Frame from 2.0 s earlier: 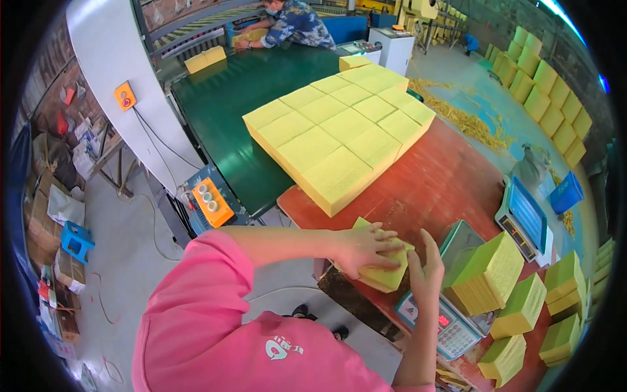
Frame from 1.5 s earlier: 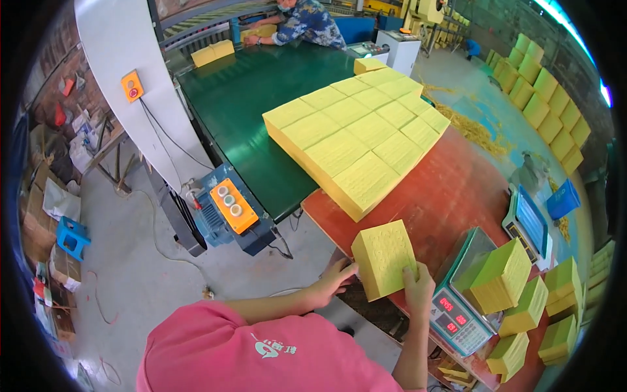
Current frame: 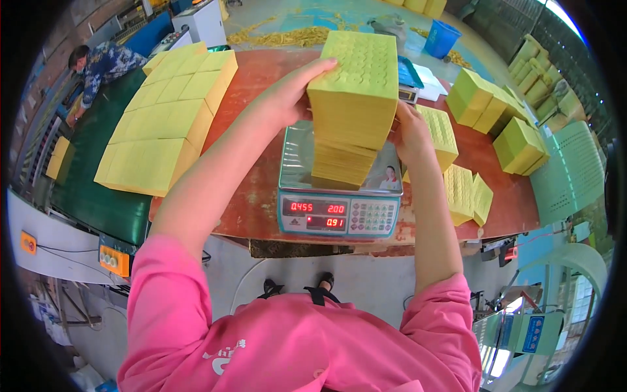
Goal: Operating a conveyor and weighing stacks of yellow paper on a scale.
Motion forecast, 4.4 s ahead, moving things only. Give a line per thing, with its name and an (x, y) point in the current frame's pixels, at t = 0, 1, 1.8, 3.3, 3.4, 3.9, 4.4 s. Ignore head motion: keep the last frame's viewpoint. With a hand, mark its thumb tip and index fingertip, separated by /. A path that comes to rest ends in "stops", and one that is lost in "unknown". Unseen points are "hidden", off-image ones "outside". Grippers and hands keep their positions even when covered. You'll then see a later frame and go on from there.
yellow paper stack (first): (343, 165) (346, 139) (347, 135) (353, 153) (352, 151) (344, 144) (341, 140)
yellow paper stack (second): (354, 90) (236, 183) (233, 178) stops
left hand: (332, 61)/(339, 75) (209, 178)/(221, 179) (326, 143)/(330, 136) (373, 162)/(376, 130) (371, 163)/(378, 133) (365, 157)/(373, 131) (350, 152)/(361, 133)
right hand: (392, 96)/(378, 99) (359, 156)/(362, 138) (362, 152)/(360, 145) (344, 109)/(337, 100) (343, 108)/(335, 100) (351, 98)/(348, 94) (355, 103)/(353, 96)

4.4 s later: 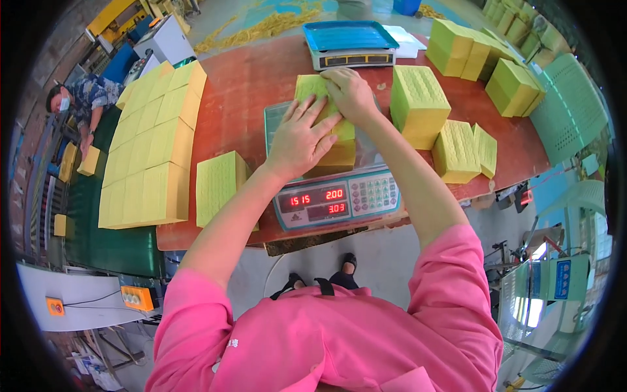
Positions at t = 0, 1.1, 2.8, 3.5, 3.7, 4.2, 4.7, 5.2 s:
yellow paper stack (first): (325, 122) (329, 150) (329, 150) (329, 150) (329, 150) (329, 150) (335, 148) (335, 145)
yellow paper stack (second): (223, 189) (223, 189) (266, 93) (326, 76) (325, 77) (323, 79) (326, 80) (315, 79)
left hand: (334, 135)/(342, 112) (209, 164)/(196, 153) (225, 138)/(235, 117) (299, 61)/(305, 73) (298, 62)/(305, 74) (293, 63)/(302, 74) (290, 82)/(307, 84) (285, 97)/(294, 95)
right hand: (329, 82)/(326, 75) (329, 154)/(329, 126) (330, 113)/(322, 102) (366, 83)/(354, 83) (365, 85)/(354, 84) (366, 87)/(357, 85) (360, 80)/(343, 86) (366, 92)/(351, 89)

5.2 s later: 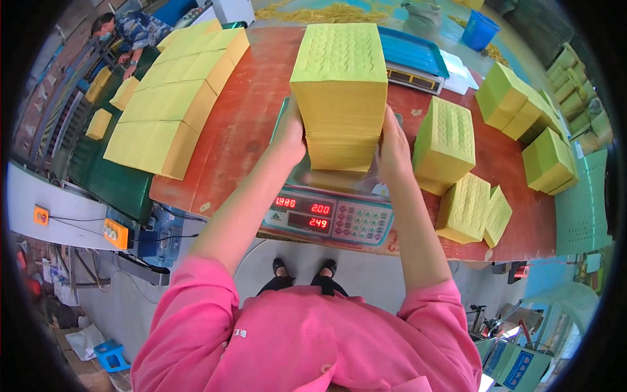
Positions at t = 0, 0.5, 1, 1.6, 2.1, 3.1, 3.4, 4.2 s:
yellow paper stack (first): (342, 154) (346, 145) (346, 145) (346, 145) (323, 182) (472, 206) (520, 186) (523, 177)
yellow paper stack (second): (340, 80) (354, 93) (354, 93) (354, 93) (346, 113) (517, 121) (542, 146) (539, 147)
left hand: (306, 90)/(319, 89) (213, 195)/(229, 190) (229, 197)/(244, 196) (287, 84)/(309, 95) (295, 122)/(314, 118) (483, 86)/(481, 80) (542, 142)/(533, 141) (539, 145)/(524, 140)
right hand: (391, 111)/(379, 102) (395, 238)/(384, 228) (380, 260)/(371, 250) (402, 142)/(393, 134) (363, 185)/(376, 165) (497, 208)/(489, 191) (533, 194)/(526, 182) (515, 185)/(515, 185)

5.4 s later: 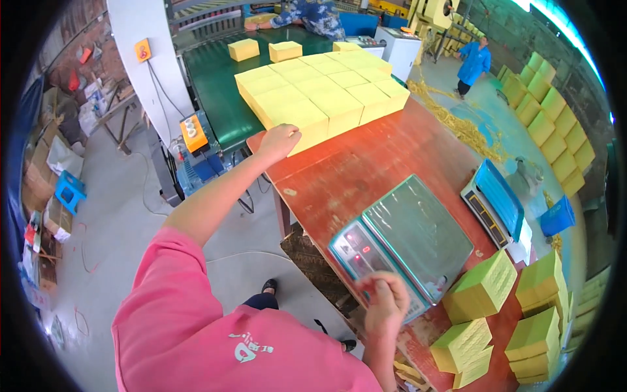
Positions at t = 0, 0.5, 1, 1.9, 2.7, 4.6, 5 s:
yellow paper stack (third): (302, 127) (300, 133) (279, 198) (439, 220) (416, 233) stops
yellow paper stack (fourth): (340, 111) (340, 111) (340, 111) (340, 111) (334, 114) (469, 179) (466, 188)
left hand: (300, 136)/(298, 135) (304, 129)/(301, 117) (267, 191)/(272, 170) (405, 216)/(418, 221) (342, 128)/(339, 105) (463, 152)/(461, 169) (461, 164)/(455, 176)
right hand: (381, 282)/(375, 277) (293, 222)/(286, 219) (274, 230)/(284, 216) (433, 236)/(453, 212) (357, 199)/(368, 177) (493, 212)/(482, 207) (477, 221)/(466, 216)

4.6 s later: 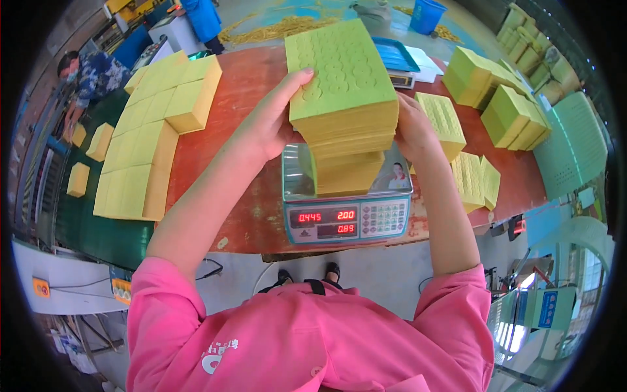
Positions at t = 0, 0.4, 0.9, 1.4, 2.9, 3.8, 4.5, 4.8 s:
yellow paper stack (third): (345, 174) (345, 174) (345, 174) (336, 154) (338, 141) stops
yellow paper stack (fourth): (342, 86) (345, 95) (340, 100) (330, 88) (341, 94) stops
left hand: (311, 69)/(322, 79) (320, 80)/(323, 88) (290, 80)/(306, 93) (303, 106)/(312, 103) (267, 208)/(284, 203) (363, 190)/(372, 191) (448, 185)/(436, 176) (448, 187)/(438, 179)
right hand: (389, 85)/(373, 88) (380, 103)/(365, 107) (377, 108)/(364, 111) (372, 95)/(351, 92) (414, 231)/(402, 218) (406, 219)/(394, 215) (474, 230)/(468, 225) (491, 210)/(493, 202)

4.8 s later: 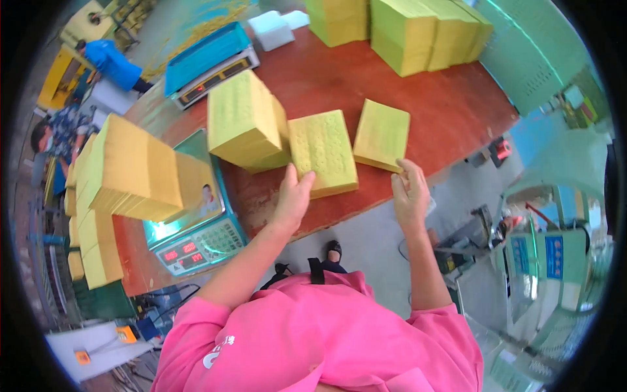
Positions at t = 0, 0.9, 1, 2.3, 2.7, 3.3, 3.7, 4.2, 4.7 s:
thin sheaf of embossed yellow paper: (382, 132) (382, 132) (382, 132) (382, 132) (392, 129) (408, 141) (422, 160) (128, 164) (107, 146)
left hand: (310, 171)/(306, 162) (243, 137)/(236, 125) (244, 138)/(237, 127) (383, 160)/(384, 149) (379, 155)/(382, 147) (399, 162)/(397, 159) (387, 182)/(383, 156) (110, 199)/(120, 207) (93, 156)/(96, 167)
right hand: (397, 178)/(398, 165) (381, 173)/(375, 160) (372, 180)/(366, 167) (403, 236)/(398, 231) (411, 235)/(407, 230) (432, 172)/(417, 170) (431, 189)/(425, 175) (194, 163)/(190, 157) (108, 140)/(115, 114)

